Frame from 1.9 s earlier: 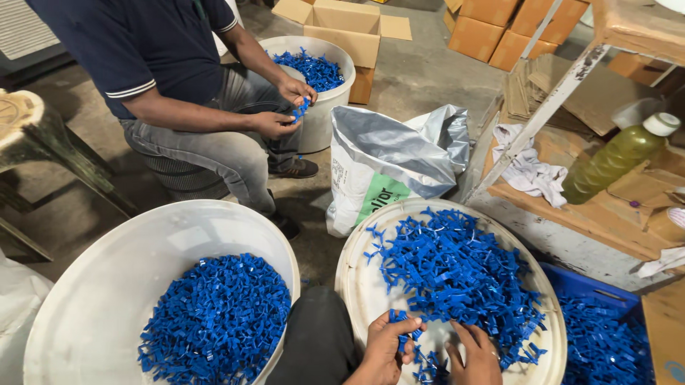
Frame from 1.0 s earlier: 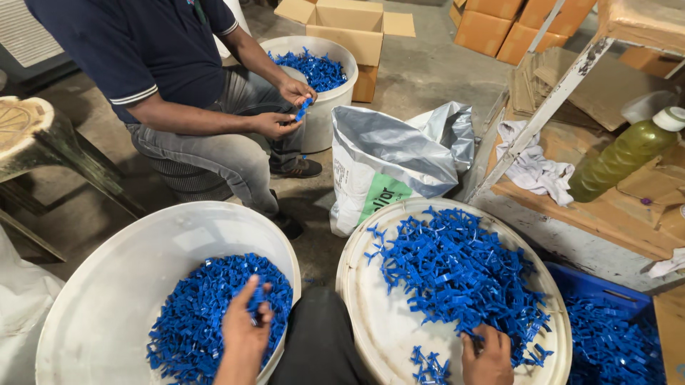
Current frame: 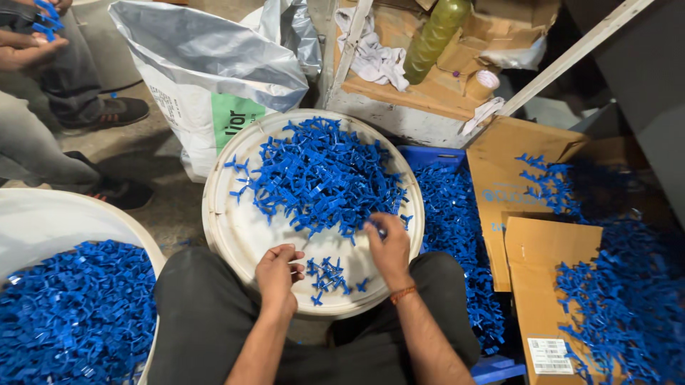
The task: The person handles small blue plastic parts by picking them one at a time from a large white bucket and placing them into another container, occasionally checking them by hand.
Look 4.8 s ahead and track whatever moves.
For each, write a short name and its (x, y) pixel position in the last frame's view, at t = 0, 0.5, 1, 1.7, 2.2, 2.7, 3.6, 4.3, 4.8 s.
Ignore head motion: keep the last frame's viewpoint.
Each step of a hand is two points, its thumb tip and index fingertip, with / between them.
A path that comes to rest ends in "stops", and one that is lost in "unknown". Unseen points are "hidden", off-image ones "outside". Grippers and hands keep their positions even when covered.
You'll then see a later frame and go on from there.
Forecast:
handful of small blue plastic parts: hidden hidden (313, 255) (318, 263) (307, 276) (328, 273) (303, 263) (305, 269) (298, 271)
left hand: (292, 249)/(293, 246) (288, 237)/(290, 238) (317, 246)/(306, 245) (318, 253)/(319, 252) (308, 260)/(308, 259) (312, 248)/(330, 264) (303, 243)/(302, 244) (307, 241)/(302, 245) (302, 234)/(299, 247)
right hand: (366, 227)/(372, 217) (375, 216)/(386, 209) (337, 260)/(336, 252) (329, 277)/(327, 280) (338, 256)/(332, 253) (344, 253)/(339, 248) (349, 249)/(353, 238) (351, 224)/(361, 212) (381, 218)/(381, 211)

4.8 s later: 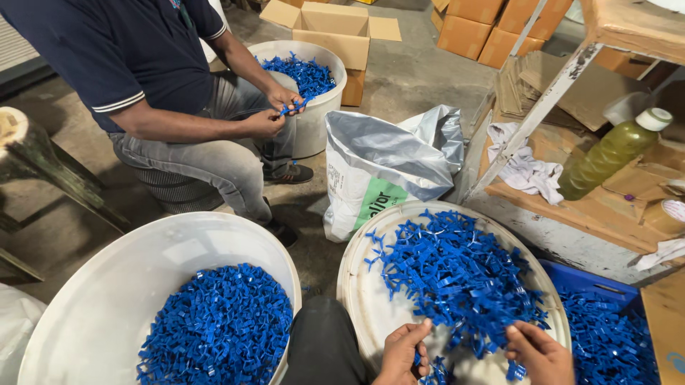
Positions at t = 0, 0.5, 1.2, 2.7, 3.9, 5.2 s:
handful of small blue plastic parts: (416, 357) (421, 362) (442, 351) (432, 350) (425, 359) (429, 352)
left hand: (428, 322)/(422, 333) (435, 327)/(428, 338) (452, 334)/(451, 339) (440, 330)/(431, 345) (441, 340)/(441, 348) (438, 353)/(439, 353)
right hand: (510, 333)/(510, 325) (519, 336)/(518, 327) (479, 359)/(476, 347) (481, 343)/(480, 332) (468, 351)/(463, 343) (464, 347)/(462, 343)

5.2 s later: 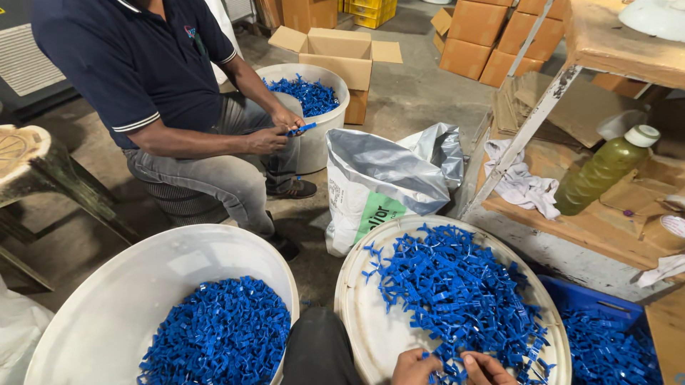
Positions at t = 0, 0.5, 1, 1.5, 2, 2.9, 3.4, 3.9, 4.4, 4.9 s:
left hand: (439, 366)/(441, 367) (446, 358)/(449, 372) (426, 335)/(442, 359) (416, 344)/(431, 362) (423, 347)/(436, 355) (441, 352)/(437, 356) (441, 369)/(431, 368) (443, 365)/(442, 360) (461, 377)/(457, 381) (436, 341)/(444, 349)
right hand: (468, 362)/(466, 357) (471, 361)/(464, 356) outside (465, 369)/(467, 355) (472, 370)/(477, 366) (461, 366)/(456, 360) outside/(449, 383) unknown

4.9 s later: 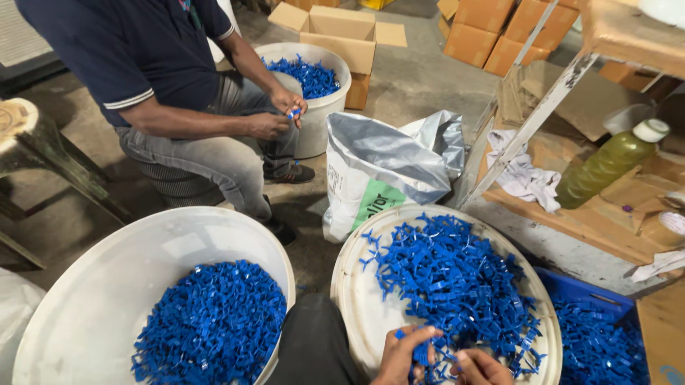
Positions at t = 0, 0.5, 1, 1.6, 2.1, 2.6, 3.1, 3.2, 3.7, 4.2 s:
handful of small blue plastic parts: (417, 349) (413, 357) (418, 359) (410, 354) (419, 354) (420, 350) (422, 353) (426, 353) (434, 354) (425, 353)
left hand: (429, 331)/(437, 339) (415, 338)/(429, 338) (423, 326)/(427, 348) (415, 322)/(422, 337) (419, 322)/(430, 339) (426, 322)/(429, 334) (426, 329)/(432, 339) (434, 327)/(436, 340) (446, 339)/(444, 349) (439, 350)/(436, 350)
right hand: (460, 357)/(456, 359) (456, 360)/(464, 347) (458, 366)/(466, 359) (470, 352)/(465, 346) (485, 351)/(478, 347) (496, 357)/(496, 352) (476, 364)/(478, 362) (481, 358)/(483, 358) (461, 357)/(458, 350) (454, 374)/(451, 371)

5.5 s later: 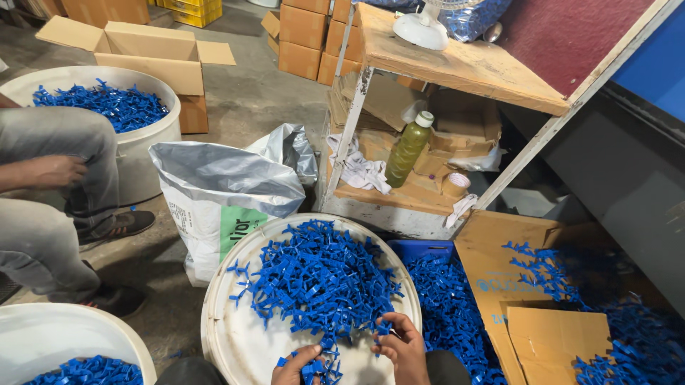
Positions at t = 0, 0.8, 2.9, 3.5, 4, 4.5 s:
handful of small blue plastic parts: (307, 369) (310, 368) (307, 380) (310, 380) (318, 358) (306, 372)
left hand: (314, 349)/(317, 350) (316, 352)/(317, 352) (319, 361)/(316, 363) (321, 367)/(325, 361) (336, 362)/(335, 358) (328, 374)/(327, 365)
right hand: (383, 336)/(385, 316) (371, 343)/(375, 325) (347, 366)/(342, 365) (357, 346)/(353, 342) (362, 335)/(357, 330) (340, 354)/(335, 350)

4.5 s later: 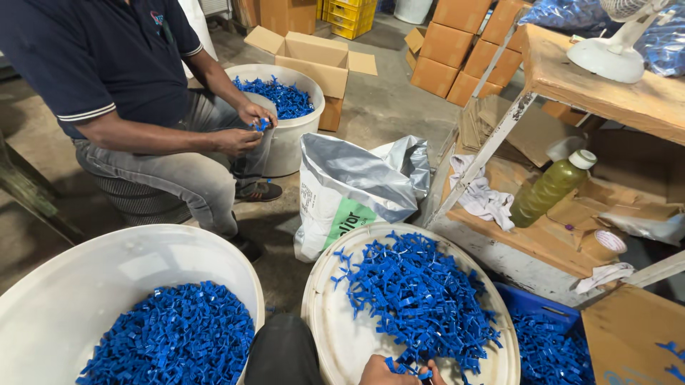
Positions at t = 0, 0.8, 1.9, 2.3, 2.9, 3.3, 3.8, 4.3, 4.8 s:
handful of small blue plastic parts: (395, 368) (385, 364) (390, 368) (391, 368) (389, 377) (393, 365) (387, 357) (327, 337) (186, 334)
left hand: (416, 379)/(416, 370) (396, 345)/(399, 354) (400, 352)/(403, 353) (403, 353)/(404, 357) (400, 353)/(399, 360) (409, 342)/(406, 346) (408, 357)/(399, 351) (321, 310)/(337, 313) (183, 309)/(190, 310)
right hand: (419, 368)/(414, 361) (430, 372)/(427, 368) (449, 374)/(466, 361) (465, 368)/(473, 360) (486, 371)/(476, 350) (443, 368)/(433, 358) (424, 380)/(419, 380) (460, 362)/(446, 356) (454, 361)/(442, 359)

